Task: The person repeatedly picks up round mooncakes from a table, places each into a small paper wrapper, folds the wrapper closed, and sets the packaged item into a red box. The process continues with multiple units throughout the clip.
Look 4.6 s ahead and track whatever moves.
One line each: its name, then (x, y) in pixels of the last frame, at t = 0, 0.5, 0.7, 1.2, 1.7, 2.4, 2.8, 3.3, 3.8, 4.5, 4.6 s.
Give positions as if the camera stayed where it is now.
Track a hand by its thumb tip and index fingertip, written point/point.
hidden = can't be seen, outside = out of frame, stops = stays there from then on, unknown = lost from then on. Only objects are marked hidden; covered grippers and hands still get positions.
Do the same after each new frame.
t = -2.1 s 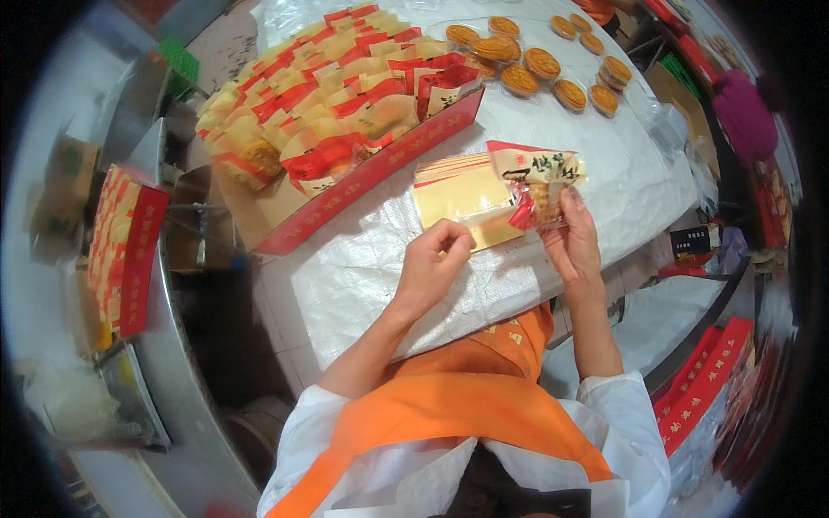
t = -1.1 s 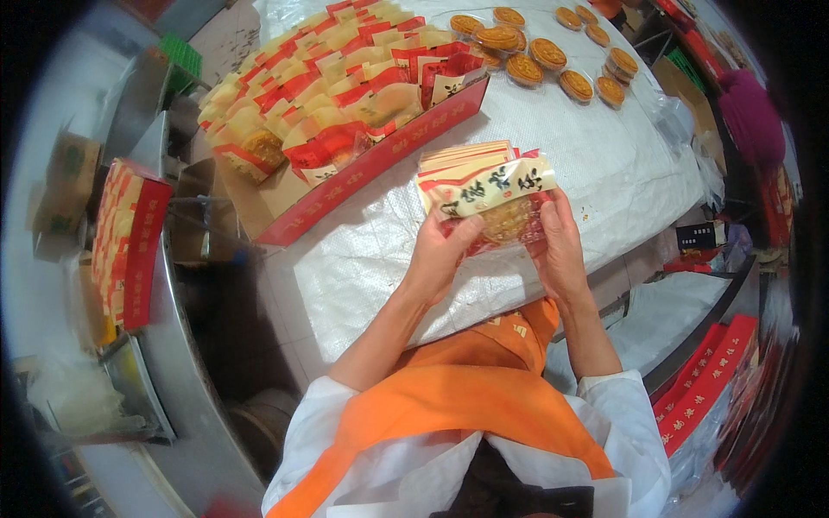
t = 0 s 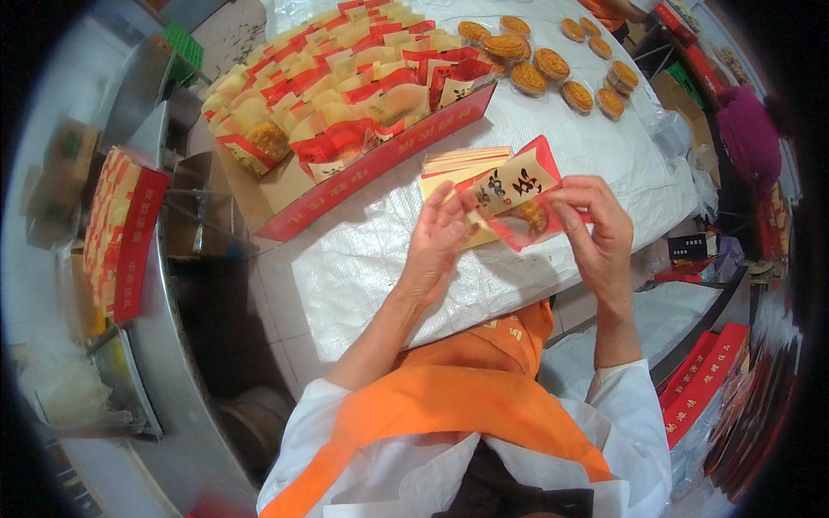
mooncake in red and yellow wrapper: (514, 197) (473, 257) (351, 221) (259, 146) (250, 151) stops
round mooncake in clear tray: (504, 45) (504, 45) (504, 45) (504, 45) (504, 45) (495, 44) (530, 115) (532, 185) (566, 199) (533, 200) (535, 195)
yellow and red paper wrapper: (447, 197) (447, 197) (447, 197) (447, 197) (447, 197) (447, 197) (447, 197) (447, 197) (483, 201) stops
left hand: (466, 222)/(452, 186) (461, 296)/(468, 243) (360, 249)/(344, 207) (265, 162)/(250, 146) (240, 170)/(215, 143) (248, 246)/(218, 225) (488, 186)/(460, 146) (520, 194)/(509, 180) (480, 212)/(479, 202) stops
right hand: (553, 203)/(550, 195) (507, 264)/(497, 249) (538, 238)/(531, 210) (563, 175)/(553, 170) (531, 71)/(518, 45) (510, 60)/(493, 38) (546, 130)/(537, 107) (550, 187)/(541, 182) (578, 196)/(572, 195) (544, 193)/(541, 191) (548, 189)/(545, 185)

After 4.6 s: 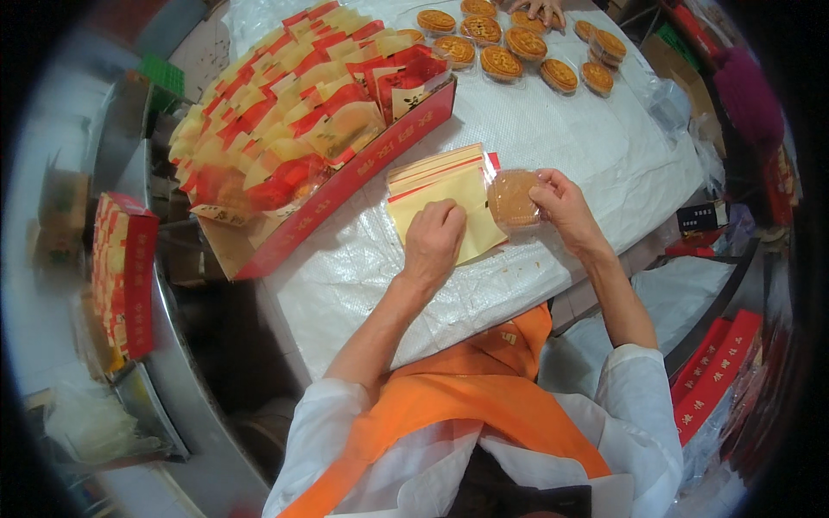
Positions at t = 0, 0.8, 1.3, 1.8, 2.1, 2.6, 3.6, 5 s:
round mooncake in clear tray: (516, 198) (512, 207) (516, 218) (499, 239) (452, 255) (463, 240) (412, 255) hidden
yellow and red paper wrapper: (451, 218) (456, 223) (472, 236) (471, 247) (453, 256) (471, 223) (420, 237) (230, 210)
round mooncake in clear tray: (500, 63) (500, 63) (500, 63) (500, 63) (500, 63) (500, 63) (500, 63) (487, 113)
left hand: (460, 222)/(460, 215) (468, 228)/(469, 216) (476, 225)/(477, 216) (472, 231)/(474, 226) (445, 218)/(455, 207) (473, 241)/(470, 192) (380, 255)/(375, 241) (351, 232)/(343, 204)
right hand: (531, 188)/(529, 183) (519, 198)/(515, 190) (518, 205)/(513, 189) (514, 201)/(506, 208) (509, 263)/(507, 235) (513, 227)/(517, 218) (441, 260)/(429, 217) (508, 134)/(504, 124)

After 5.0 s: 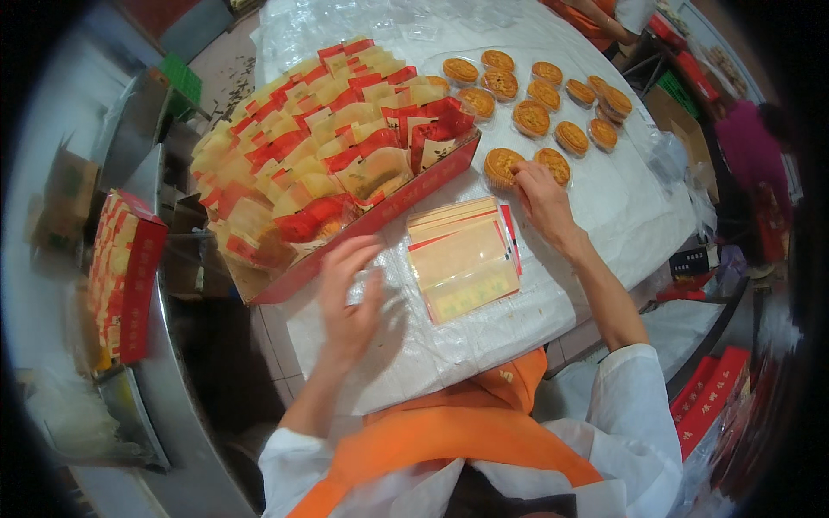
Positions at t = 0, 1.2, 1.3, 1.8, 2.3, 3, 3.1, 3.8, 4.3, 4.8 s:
round mooncake in clear tray: (504, 167) (560, 244) (556, 242) (519, 264) (524, 270) (505, 263) (498, 272) (479, 326) (258, 251) hidden
yellow and red paper wrapper: (465, 272) (459, 259) (457, 262) (454, 268) (461, 275) (477, 273) (481, 275) (485, 280) (244, 230) (240, 234)
left hand: (375, 271)/(370, 244) (480, 268)/(479, 256) (475, 265)/(475, 257) (474, 268)/(475, 260) (485, 278)/(484, 269) (460, 250)/(468, 251) (459, 252)/(468, 251) (489, 314)/(477, 262) (253, 251)/(233, 235) (246, 262)/(229, 236)
right hand: (520, 187)/(518, 178) (561, 247)/(571, 227) (558, 245)/(566, 227) (521, 256)/(521, 238) (519, 258)/(514, 243) (525, 292)/(526, 261) (527, 295)/(526, 276) (512, 301)/(508, 298) (558, 239)/(555, 231) (553, 199)/(561, 173)

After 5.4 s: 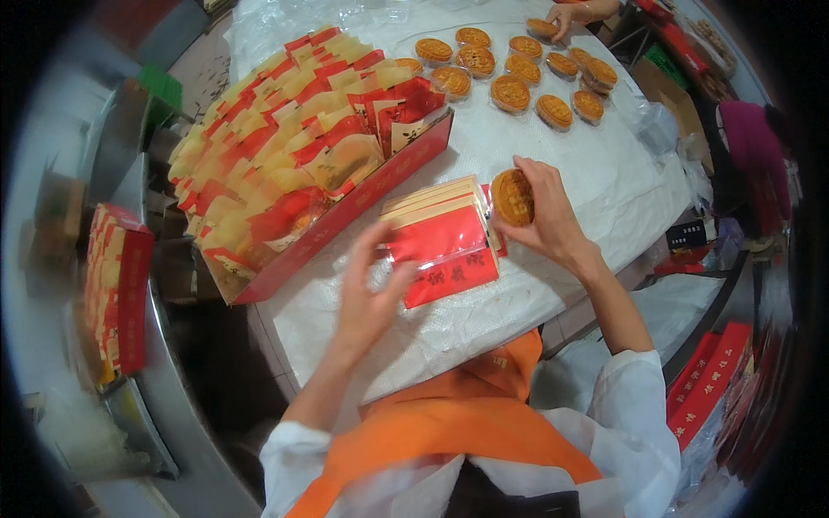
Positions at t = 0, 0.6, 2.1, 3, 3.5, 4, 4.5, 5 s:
round mooncake in clear tray: (513, 197) (522, 232) (499, 237) (482, 284) hidden hidden hidden hidden
red and yellow paper wrapper: (443, 256) (443, 256) (443, 259) (472, 283) (448, 272) (237, 242) (250, 241) (235, 257)
round mooncake in clear tray: (510, 93) (510, 93) (510, 93) (510, 93) (510, 93) (510, 93) (497, 126) (520, 174)
left hand: (404, 263)/(386, 224) (481, 243)/(477, 229) (460, 261)/(462, 250) (454, 245)/(460, 244) (444, 300)/(427, 248) (238, 272)/(223, 244) (250, 265)/(231, 242) (225, 271)/(199, 258)
right hand: (503, 221)/(516, 161) (531, 250)/(535, 217) (514, 228)/(513, 211) (505, 313)/(496, 276) (481, 315)/(471, 311) (509, 241)/(505, 213) (493, 158)/(501, 122) (508, 194)/(512, 162)

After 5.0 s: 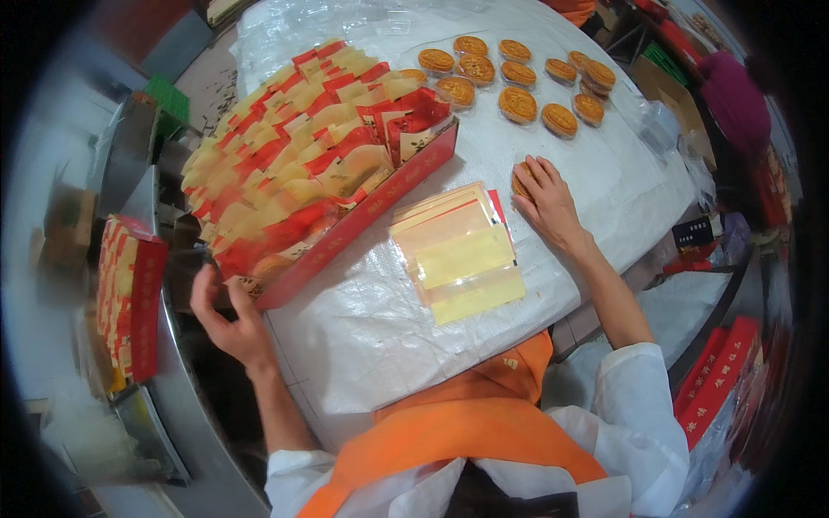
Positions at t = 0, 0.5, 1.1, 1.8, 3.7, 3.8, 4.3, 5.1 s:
red and yellow paper wrapper: (250, 262) (250, 262) (250, 262) (250, 262) (250, 262) (250, 262) (280, 245) hidden
round mooncake in clear tray: (526, 179) (541, 256) (557, 245) (549, 249) hidden hidden hidden (220, 293)
yellow and red paper wrapper: (469, 275) (469, 275) (485, 272) (471, 270) (465, 296) (444, 300) (313, 275) (210, 269)
left hand: (241, 278)/(215, 265) (527, 263)/(518, 234) (498, 269)/(483, 240) (485, 279)/(483, 272) (451, 266)/(459, 257) (407, 277)/(402, 256) (275, 271)/(266, 255) (257, 258)/(259, 234)
right hand: (515, 199)/(518, 167) (577, 224)/(540, 226) (566, 239)/(558, 233) (564, 239)/(556, 240) (496, 320)/(472, 317) (495, 300)/(470, 294) (382, 263)/(345, 262) (249, 268)/(221, 268)

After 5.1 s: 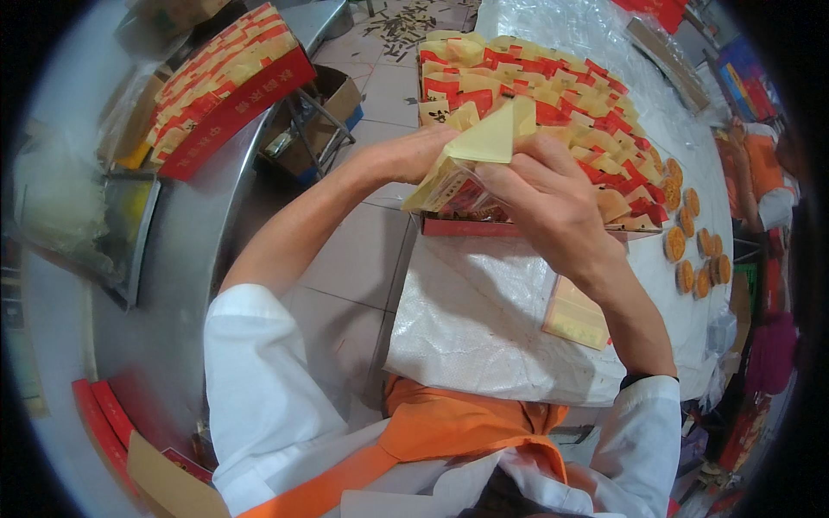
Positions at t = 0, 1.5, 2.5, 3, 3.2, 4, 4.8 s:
yellow and red paper wrapper: (471, 161) (461, 201) (461, 201) (461, 201) (461, 201) (460, 198) (459, 194)
red cardboard box of wrapped mooncakes: (541, 135) (535, 146) (533, 149) (531, 148) (533, 149) (540, 151) (539, 150)
left hand: (465, 180)/(482, 162) (430, 102)/(419, 91) (450, 60)/(444, 54) (474, 68)/(452, 72) (479, 75)/(459, 84) (454, 188)/(469, 170) (443, 215)/(452, 194)
right hand: (503, 198)/(487, 173) (649, 204)/(648, 199) (647, 208)/(647, 197) (649, 209)/(647, 198) (650, 211)/(648, 199) (649, 202)/(647, 189) (645, 200)/(644, 188)

